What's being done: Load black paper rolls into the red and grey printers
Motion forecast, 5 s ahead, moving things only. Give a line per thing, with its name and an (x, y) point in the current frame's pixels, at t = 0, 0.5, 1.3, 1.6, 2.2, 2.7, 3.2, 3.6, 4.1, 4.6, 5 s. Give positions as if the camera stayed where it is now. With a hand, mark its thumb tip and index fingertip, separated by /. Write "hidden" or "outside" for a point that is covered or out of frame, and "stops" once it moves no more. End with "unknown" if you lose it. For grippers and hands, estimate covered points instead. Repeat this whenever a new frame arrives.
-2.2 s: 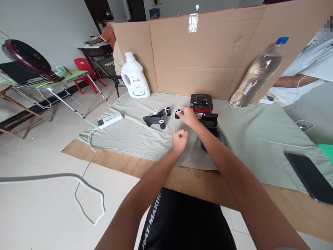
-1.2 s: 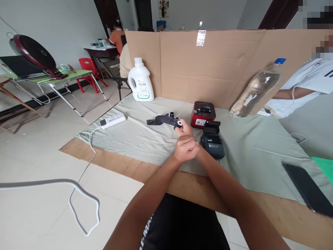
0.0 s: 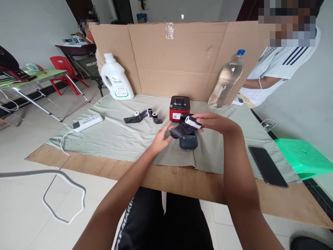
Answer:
red printer: (180, 108) (180, 108) (180, 108) (180, 108) (180, 108) (180, 108) (180, 108) (180, 108) (180, 108) (180, 111) (183, 132)
grey printer: (188, 139) (188, 139) (188, 135) (188, 135) (188, 137) (188, 139) (201, 121) (205, 117) (208, 116) stops
black paper roll: (193, 123) (190, 125) (186, 130) (186, 131) hidden hidden hidden hidden hidden hidden hidden
left hand: (171, 136)/(172, 121) (178, 143)/(182, 144) (181, 143)/(184, 144) (184, 145)/(186, 145) (184, 146)/(186, 147) (182, 151)/(178, 152) (187, 156)/(192, 147) (188, 160)/(193, 149) (176, 116)/(172, 107) (177, 121)/(170, 108) (173, 149)/(170, 131)
right hand: (194, 121)/(188, 124) (192, 124)/(187, 124) (190, 124)/(186, 125) (189, 121)/(186, 118) (187, 134)/(186, 128) (180, 135)/(186, 128) (193, 116)/(206, 110) (200, 113)/(211, 109) (179, 113)/(186, 105) (179, 122)/(190, 108) (181, 146)/(195, 128)

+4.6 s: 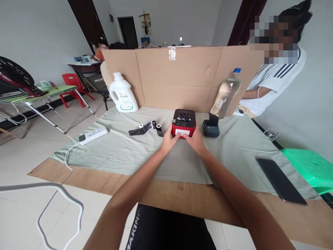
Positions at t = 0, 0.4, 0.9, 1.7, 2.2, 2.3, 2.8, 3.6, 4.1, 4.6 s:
red printer: (184, 123) (188, 144) (187, 145) (188, 144) (188, 144) (188, 143) (188, 146) (187, 143) (188, 144) (188, 146)
left hand: (182, 133)/(174, 120) (179, 162)/(175, 143) (178, 160)/(175, 143) (176, 158)/(179, 150) (172, 157)/(178, 148) (170, 156)/(178, 147) (172, 151)/(176, 140) (181, 155)/(186, 146) (180, 156)/(186, 149) (175, 150)/(178, 143)
right hand: (183, 134)/(193, 120) (187, 159)/(201, 140) (186, 160)/(199, 141) (187, 158)/(197, 141) (187, 159)/(196, 143) (187, 159)/(196, 143) (190, 156)/(194, 142) (195, 119)/(194, 116) (184, 139)/(183, 143) (186, 139)/(183, 140)

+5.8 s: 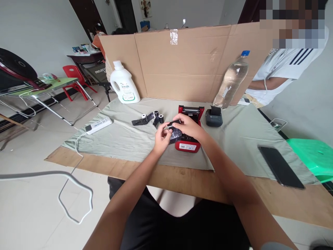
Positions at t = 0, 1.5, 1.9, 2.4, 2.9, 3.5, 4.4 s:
black paper roll: (174, 127) (178, 132) (175, 131) (169, 126) (165, 121) (134, 123) (141, 128)
left hand: (172, 129)/(169, 123) (179, 141)/(175, 124) (179, 137)/(170, 121) (169, 128)/(163, 129) (168, 127)/(163, 128) (139, 125)/(134, 120) (145, 116)/(146, 113)
right hand: (173, 125)/(173, 123) (189, 125)/(184, 117) (175, 124)/(175, 119) (175, 129)/(164, 124) (167, 123)/(160, 117) (151, 158)/(143, 146) (150, 160)/(144, 152)

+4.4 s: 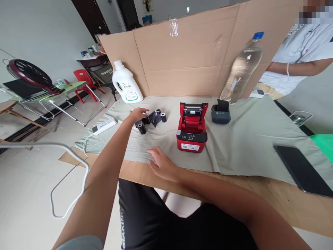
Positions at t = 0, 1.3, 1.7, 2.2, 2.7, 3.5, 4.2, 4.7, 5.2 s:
red printer: (192, 130) (192, 130) (194, 133) (193, 131) (193, 131) (192, 133) (192, 133) (190, 110) (189, 106)
black paper roll: (146, 118) (179, 118) (188, 127) (190, 128) (191, 130) hidden hidden hidden hidden
left hand: (147, 116)/(148, 112) (187, 134)/(178, 122) (187, 134)/(188, 129) (186, 134)/(188, 136) (185, 135)/(189, 136) (187, 133)/(184, 138) (180, 129)/(178, 120) (181, 113)/(181, 102) (180, 107)/(179, 102)
right hand: (151, 161)/(145, 153) (176, 118)/(172, 111) (190, 126)/(185, 125) (192, 128)/(189, 131) (204, 105)/(200, 103) (200, 131)/(200, 117) (199, 131)/(199, 120) (193, 122)/(199, 105) (201, 109)/(205, 101)

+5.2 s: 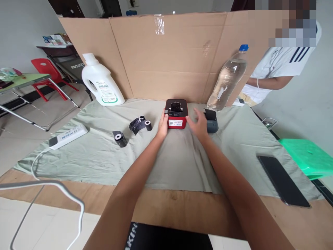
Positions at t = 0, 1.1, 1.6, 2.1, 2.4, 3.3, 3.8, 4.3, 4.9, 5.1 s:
grey printer: (211, 122) (183, 153) (182, 153) (182, 152) (183, 152) (185, 159) (185, 160) (185, 158) (183, 155) (182, 156)
left hand: (167, 114)/(166, 108) (174, 146)/(178, 138) (173, 145)/(177, 138) (173, 145)/(177, 136) (174, 144)/(177, 137) (170, 147)/(176, 139) (170, 148)/(176, 140) (177, 145)/(177, 131) (181, 150)/(186, 150) (178, 146)/(183, 149)
right hand: (189, 118)/(194, 108) (176, 158)/(195, 140) (173, 161)/(194, 142) (173, 161)/(193, 141) (174, 160)/(195, 140) (196, 153)/(199, 141) (203, 152)/(203, 143) (203, 151)/(202, 141) (200, 140)/(196, 139) (189, 142)/(188, 143)

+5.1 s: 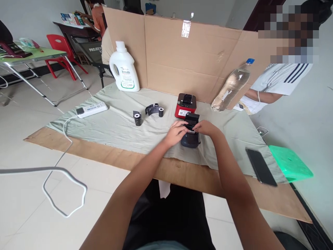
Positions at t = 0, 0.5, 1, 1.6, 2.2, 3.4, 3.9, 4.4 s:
black paper roll: (191, 131) (191, 126) (186, 124) (182, 123) (183, 122) (181, 121) (155, 115) (155, 118)
left hand: (187, 130)/(190, 133) (184, 124)/(184, 124) (184, 126)/(183, 120) (182, 123)/(179, 119) (182, 124)/(179, 118) (183, 127)/(179, 116) (158, 110)/(155, 116) (154, 112)/(154, 118)
right hand: (195, 130)/(193, 131) (195, 130)/(192, 126) (184, 123)/(184, 121) (183, 120)/(182, 117) (183, 121)/(184, 116) (179, 119)/(178, 119) (155, 145)/(153, 140) (155, 146)/(154, 142)

